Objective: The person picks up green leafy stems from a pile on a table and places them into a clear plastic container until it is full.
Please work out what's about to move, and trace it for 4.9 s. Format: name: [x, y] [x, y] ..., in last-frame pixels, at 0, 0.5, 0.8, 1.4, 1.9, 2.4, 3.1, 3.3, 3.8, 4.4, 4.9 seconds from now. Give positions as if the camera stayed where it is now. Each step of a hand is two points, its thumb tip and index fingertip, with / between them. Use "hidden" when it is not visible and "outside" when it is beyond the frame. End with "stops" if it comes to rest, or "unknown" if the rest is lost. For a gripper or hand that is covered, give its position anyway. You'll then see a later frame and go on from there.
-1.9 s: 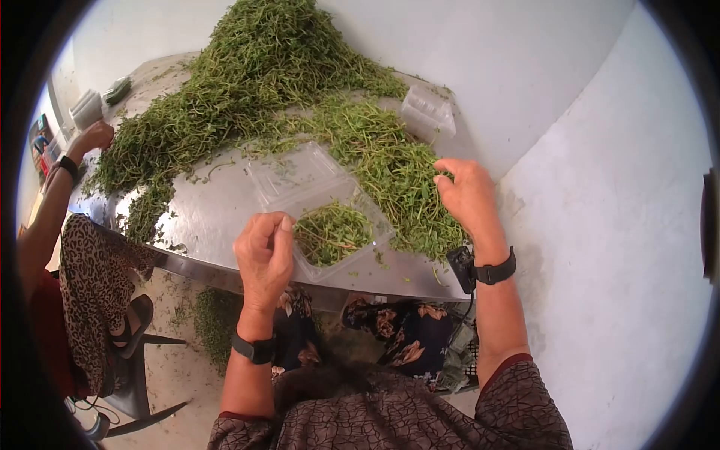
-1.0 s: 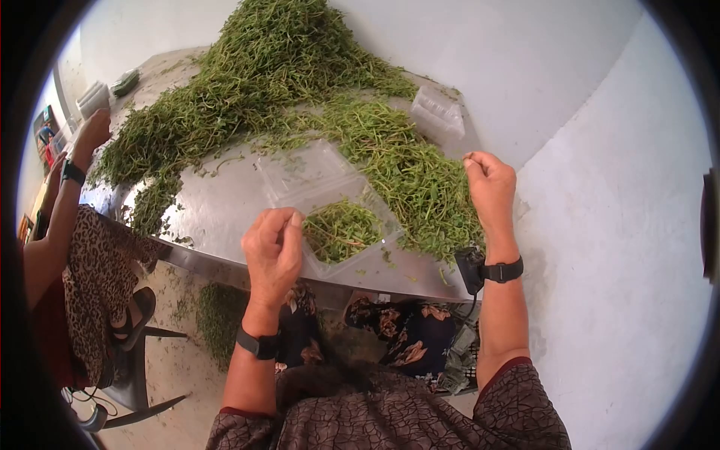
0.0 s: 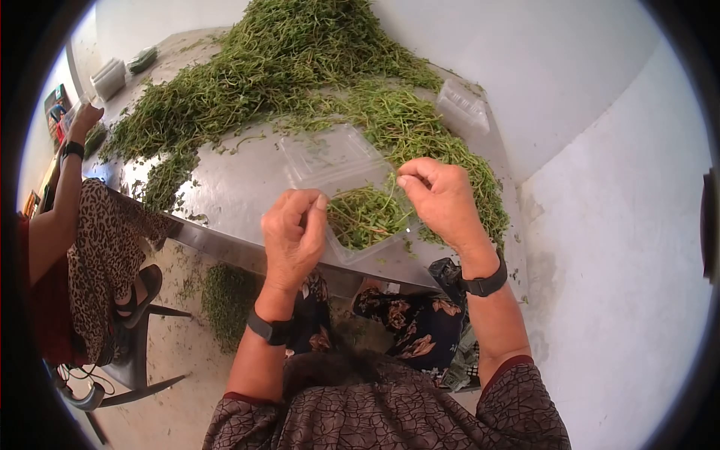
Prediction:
green leafy stem: [393, 190] [375, 204] [363, 211] [378, 212] [391, 209] [373, 225] hidden hidden hidden hidden hidden
left hand: [320, 199]/[321, 199] [317, 198]/[319, 201] [318, 198]/[320, 201] [318, 198]/[320, 201] [321, 200]/[319, 188] [320, 199]/[318, 188] [309, 199]/[312, 190] [308, 197]/[312, 189] [329, 226]/[328, 200] [414, 258]/[415, 211] [415, 249]/[406, 213]
right hand: [403, 179]/[401, 176] [387, 196]/[383, 192] [376, 205]/[368, 198] [430, 204]/[426, 189] [416, 215]/[417, 213] [386, 233]/[404, 229] [402, 242]/[408, 223] [395, 238]/[401, 223] [432, 251]/[434, 233] [421, 262]/[425, 251] [418, 263]/[425, 254]

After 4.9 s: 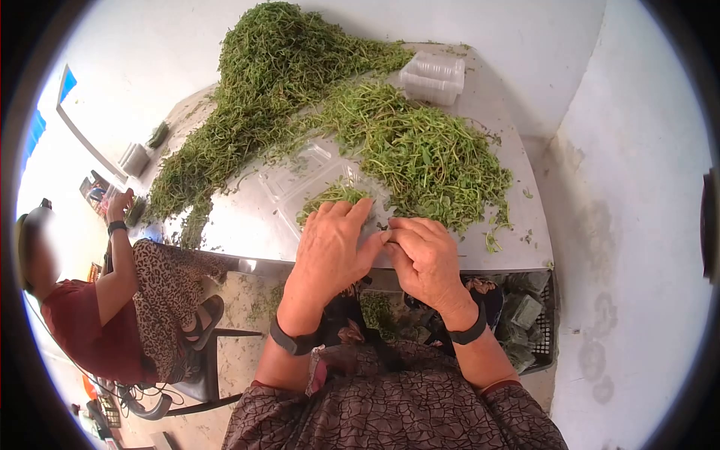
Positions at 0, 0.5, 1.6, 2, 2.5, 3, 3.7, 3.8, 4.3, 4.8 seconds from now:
green leafy stem: hidden hidden hidden hidden hidden hidden hidden hidden [435, 169] [388, 163]
left hand: [379, 234]/[364, 201] [366, 232]/[356, 206] [304, 236]/[305, 219] [264, 220]/[267, 202] [276, 208]/[286, 201] [275, 215]/[285, 212] stops
right hand: [391, 248]/[394, 237] [392, 249]/[391, 237] [392, 248]/[390, 238] [392, 249]/[388, 238] [394, 247]/[388, 237] [425, 208]/[422, 199] [420, 204]/[421, 184] [421, 204]/[424, 186] [440, 189]/[439, 187] [401, 184]/[396, 180]

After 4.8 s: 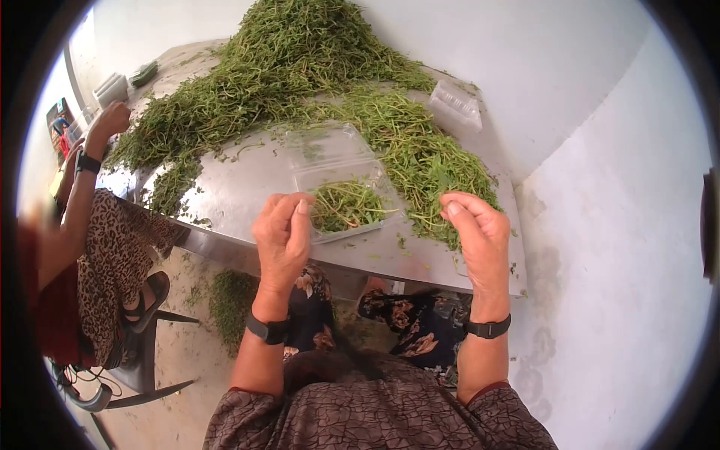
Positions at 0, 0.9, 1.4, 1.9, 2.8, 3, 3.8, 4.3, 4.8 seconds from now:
green leafy stem: [441, 182] [347, 198] [338, 214] [340, 206] hidden hidden hidden hidden hidden
green leafy stem: hidden hidden hidden hidden [459, 227] [462, 223] [383, 192] [365, 194] hidden
right hand: [449, 205]/[441, 199] [359, 205]/[357, 201] [349, 230]/[349, 217] [365, 226]/[369, 215] [463, 229]/[463, 225] [465, 228]/[465, 223] [403, 193]/[401, 173] [389, 220]/[389, 201] [421, 209]/[425, 194]

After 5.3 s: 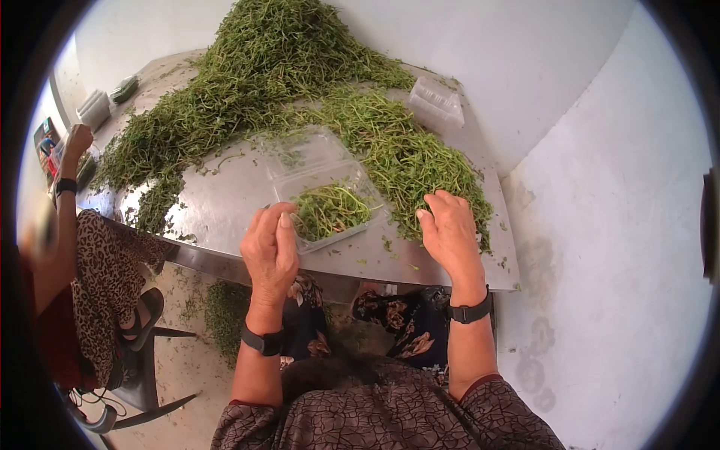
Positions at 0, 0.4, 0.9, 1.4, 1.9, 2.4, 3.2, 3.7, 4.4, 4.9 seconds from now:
green leafy stem: hidden [429, 208] [434, 195] [354, 196] [314, 213] [309, 216] hidden hidden hidden hidden
left hand: [281, 214]/[290, 206] [281, 213]/[290, 207] [281, 214]/[291, 208] [284, 214]/[290, 208] [284, 214]/[290, 207] [285, 214]/[290, 206] [279, 214]/[286, 203] [330, 225]/[326, 201] [347, 242]/[346, 221] [298, 221]/[285, 203]
right hand: [421, 213]/[429, 198] [428, 212]/[432, 204] [438, 209]/[435, 200] [372, 211]/[370, 194] [331, 226]/[329, 208] [321, 237]/[321, 213] [382, 235]/[385, 207] [379, 250]/[382, 217] [359, 265]/[368, 221] [365, 264]/[375, 216]

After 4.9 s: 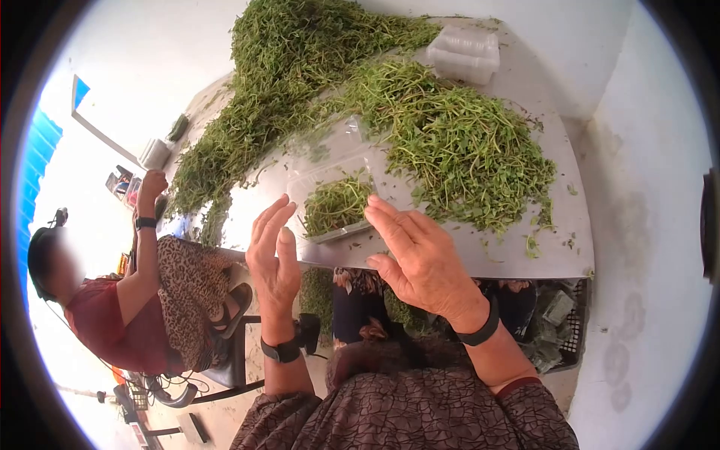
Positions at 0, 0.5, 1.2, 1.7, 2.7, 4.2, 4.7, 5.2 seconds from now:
left hand: [294, 226]/[293, 208] [300, 222]/[314, 214] [270, 207]/[286, 190] [287, 209]/[301, 196] [289, 207]/[309, 202] [296, 213]/[305, 204] stops
right hand: [375, 259]/[372, 208] [376, 258]/[376, 210] [378, 253]/[387, 203] [378, 252]/[384, 207] [386, 245]/[382, 207] [486, 115]/[492, 108] [479, 116]/[490, 118] [488, 110]/[493, 116]

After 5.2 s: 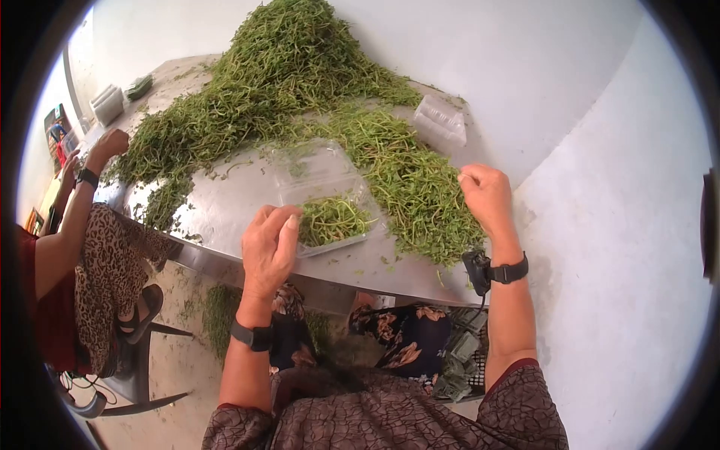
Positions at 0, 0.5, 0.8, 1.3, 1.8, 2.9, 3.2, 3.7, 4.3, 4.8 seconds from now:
green leafy stem: [457, 177] [395, 187] [363, 205] [354, 212] [340, 214] hidden hidden hidden hidden hidden
green leafy stem: hidden hidden hidden hidden hidden hidden hidden [438, 162] [370, 193] [363, 212]
right hand: [463, 177]/[463, 182] [408, 191]/[407, 188] [376, 203]/[377, 203] [371, 218]/[369, 210] [354, 224]/[356, 207] [442, 176]/[442, 164] [433, 172]/[428, 162] [439, 163]/[438, 165] [384, 193]/[380, 189] [377, 209]/[372, 204]

